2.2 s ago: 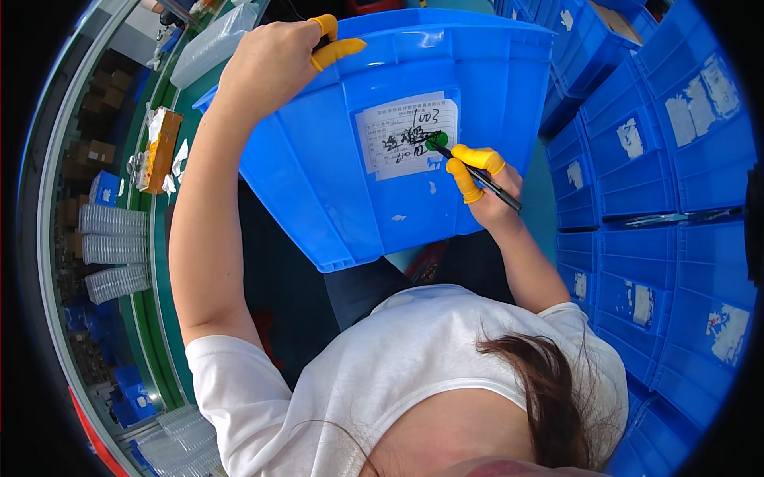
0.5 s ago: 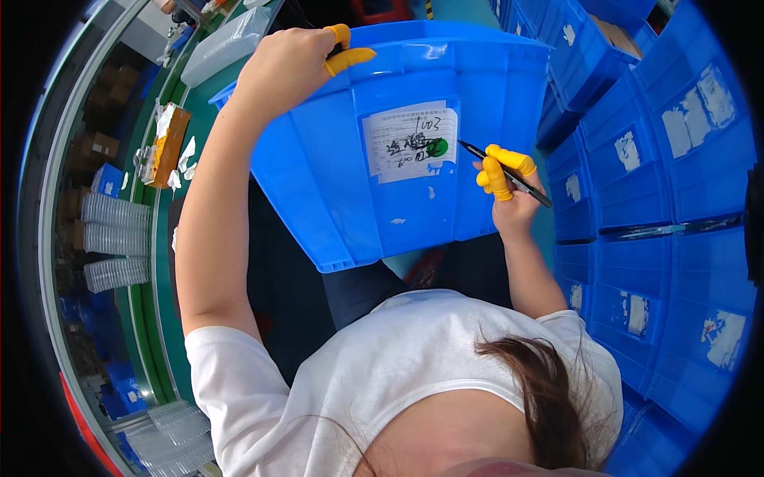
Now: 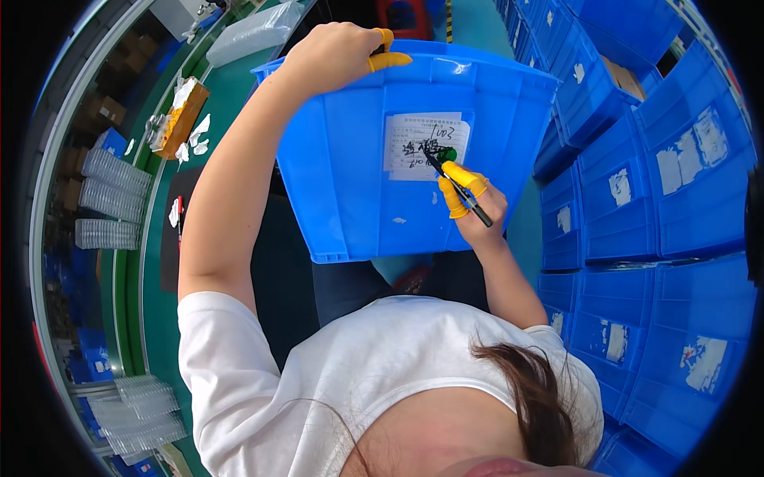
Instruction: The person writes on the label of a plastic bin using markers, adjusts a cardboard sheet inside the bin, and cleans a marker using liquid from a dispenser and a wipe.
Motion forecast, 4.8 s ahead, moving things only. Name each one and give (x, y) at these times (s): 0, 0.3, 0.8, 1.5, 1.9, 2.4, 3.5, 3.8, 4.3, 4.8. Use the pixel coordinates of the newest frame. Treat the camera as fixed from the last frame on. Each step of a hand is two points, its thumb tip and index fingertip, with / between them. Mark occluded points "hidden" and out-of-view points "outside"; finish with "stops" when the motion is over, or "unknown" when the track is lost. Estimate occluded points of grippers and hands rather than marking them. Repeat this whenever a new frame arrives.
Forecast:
blue plastic bin with label: (408, 153) (405, 152) (404, 151) (400, 149) (404, 148) (397, 147) (395, 149) (399, 152) (393, 147) (385, 137)
black marker: (458, 187) (505, 178) (441, 159) (441, 155) (523, 129) (442, 17) (402, 10) (398, 20) (375, 42) (421, 251)
left hand: (397, 62)/(373, 48) (392, 64)/(371, 51) (395, 69)/(368, 55) (394, 68)/(368, 55) (398, 68)/(370, 56) (373, 49)/(349, 27) (348, 51)/(344, 33) (366, 46)/(354, 20) (340, 74)/(340, 49) (412, 229)/(399, 235)
right hand: (445, 182)/(456, 168) (492, 173)/(498, 161) (418, 153)/(429, 141) (419, 147)/(430, 135) (502, 119)/(504, 106) (435, 15)/(421, 13) (378, 29)/(372, 28) (399, 5)/(400, 4) (410, 91)/(444, 73) (437, 93)/(466, 76)

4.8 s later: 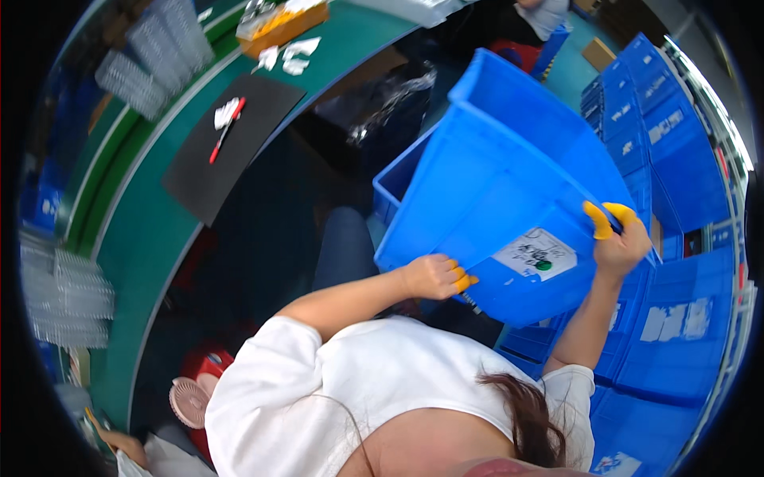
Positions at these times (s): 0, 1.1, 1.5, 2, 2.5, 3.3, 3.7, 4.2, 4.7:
blue plastic bin with label: (507, 197) (481, 164) (477, 161) (474, 149) (476, 158) (439, 224) stops
black marker: (468, 301) (440, 215) (432, 215) (415, 222) (219, 231) (392, 126) (403, 137) (401, 136) (451, 212)
brown cardboard sheet: hidden (463, 136) (456, 137) (456, 129) (465, 151) (465, 165) (459, 172) (454, 183) (461, 174)
left hand: (468, 278)/(457, 278) (423, 212)/(423, 211) (416, 209)/(417, 210) (401, 227)/(400, 224) (213, 216)/(208, 206) (398, 117)/(392, 110) (399, 127)/(398, 118) (399, 127)/(393, 118) (437, 204)/(432, 207)
right hand: (583, 206)/(607, 208) (489, 196)/(493, 185) (480, 201)/(484, 186) (478, 194)/(479, 177) (483, 215)/(490, 203) (452, 220)/(468, 202) (419, 214)/(432, 204) (396, 208)/(405, 198) (454, 187)/(461, 182)

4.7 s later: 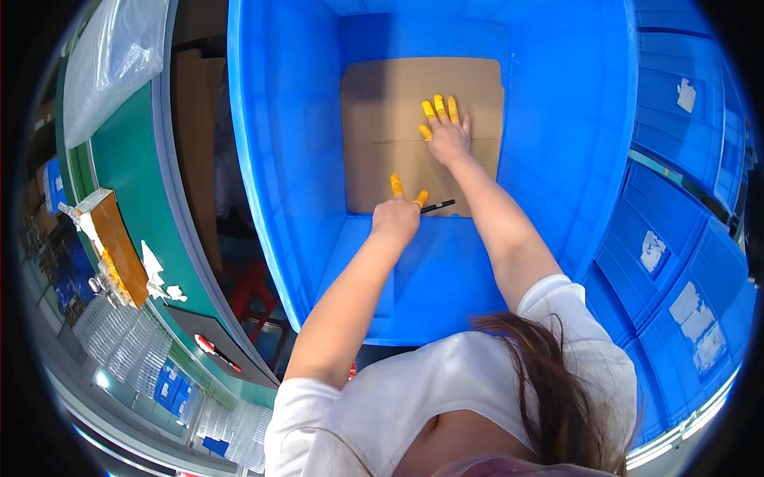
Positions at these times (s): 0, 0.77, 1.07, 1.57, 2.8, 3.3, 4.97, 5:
black marker: (433, 207) (421, 192) (402, 233) (165, 449) (284, 370) (295, 398) (82, 266) (86, 254)
brown cardboard sheet: (423, 137) (423, 112) (395, 166) stops
left hand: (411, 214)/(408, 211) (403, 201)/(402, 199) (401, 267)/(399, 270) (186, 449)/(172, 441) (270, 380)/(266, 378) (289, 398)/(279, 400) (261, 362)/(244, 358) (262, 361)/(245, 358)
right hand: (425, 130)/(431, 109) (434, 98)/(442, 63) (414, 159)/(416, 142) (329, 294)/(327, 269) (436, 289)/(444, 278) (437, 288)/(446, 274) (71, 180)/(72, 166) (72, 174)/(75, 159)

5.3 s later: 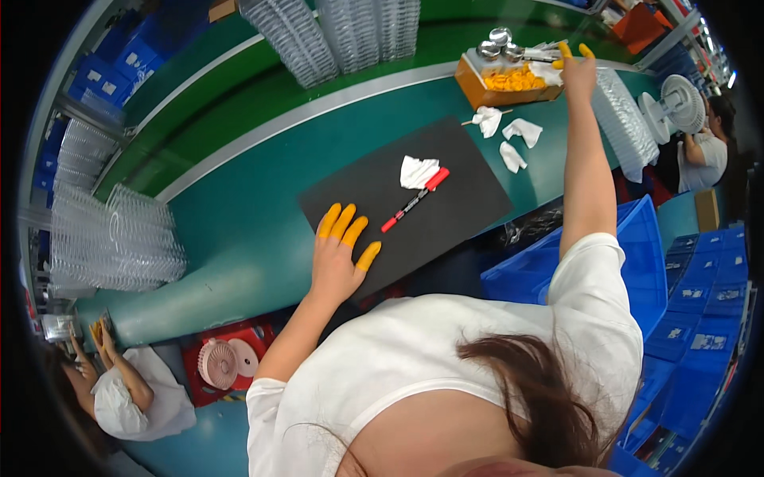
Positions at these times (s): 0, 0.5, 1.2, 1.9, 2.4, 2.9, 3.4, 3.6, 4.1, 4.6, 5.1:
red and black marker: (415, 199) (394, 201) (356, 240) (407, 198) (358, 216) (333, 242) (336, 235) (332, 235) (331, 243) (327, 240) (328, 235)
red marker cap: (437, 179) (401, 208) (342, 256) (335, 225) (303, 237) (295, 243) hidden hidden hidden hidden hidden
left hand: (376, 247)/(363, 220) (373, 222)/(371, 205) (349, 259)/(344, 245) (336, 231)/(330, 219) (337, 229)/(337, 204) (316, 241)/(334, 217) (310, 223)/(325, 209) (307, 221)/(324, 208) (310, 227)/(327, 217) (303, 226)/(315, 216) (298, 219)/(310, 210)
right hand: (566, 56)/(577, 49) (414, 203)/(402, 188) (383, 157)/(362, 181) (466, 135)/(445, 146) (419, 158)/(373, 157) (361, 242)/(357, 259) (341, 247)/(356, 241) (341, 244)/(352, 241) (337, 253)/(338, 259) (334, 251)/(341, 253) (340, 243)/(349, 239)

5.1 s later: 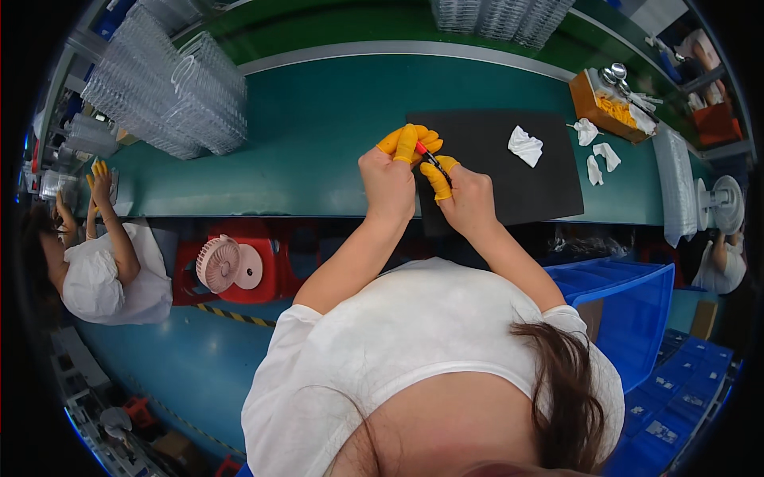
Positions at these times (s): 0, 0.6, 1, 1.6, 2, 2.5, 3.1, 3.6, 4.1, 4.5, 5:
red and black marker: (433, 161) (442, 164) (445, 171) (448, 175) (438, 163) (436, 163) (440, 164) (439, 167) (455, 166) (446, 159) (451, 184)
left hand: (413, 133)/(426, 131) (427, 136)/(440, 136) (427, 135)/(442, 129) (431, 140)/(456, 140) (422, 138)/(439, 141) (417, 138)/(433, 134) (417, 135)/(430, 134) (407, 127)/(425, 124) (406, 109)/(427, 101) (415, 117)/(434, 110) (419, 124)/(437, 116)
right hand: (433, 177)/(444, 176) (431, 173)/(439, 165) (444, 158)/(426, 171) (456, 163)/(441, 190) (432, 170)/(440, 165) (428, 174)/(437, 181) (433, 174)/(445, 171) (432, 178)/(439, 174) (442, 176)/(445, 162) (449, 171)/(448, 156) (444, 161)/(435, 148)

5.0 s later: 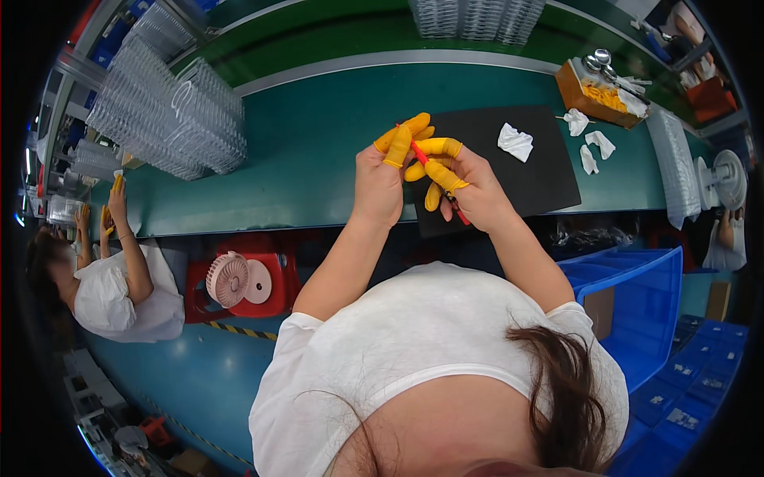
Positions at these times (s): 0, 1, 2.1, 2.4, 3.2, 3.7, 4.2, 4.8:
red and black marker: (439, 184) (464, 151) (469, 152) (456, 147) (455, 154) (454, 158) (456, 160) (460, 161)
red marker cap: (413, 154) (415, 153) (425, 144) (440, 142) (475, 137) (485, 145) (493, 148) (509, 157)
left hand: (402, 129)/(420, 120) (405, 127)/(410, 119) (433, 149)/(426, 139) (465, 152)/(463, 139) (493, 169)/(489, 157) (498, 174)/(497, 160) (505, 177)/(504, 162) (514, 178)/(513, 165)
right hand: (430, 162)/(421, 151) (451, 152)/(459, 136) (479, 169)/(489, 156) (464, 167)/(473, 146) (595, 78)/(614, 66) stops

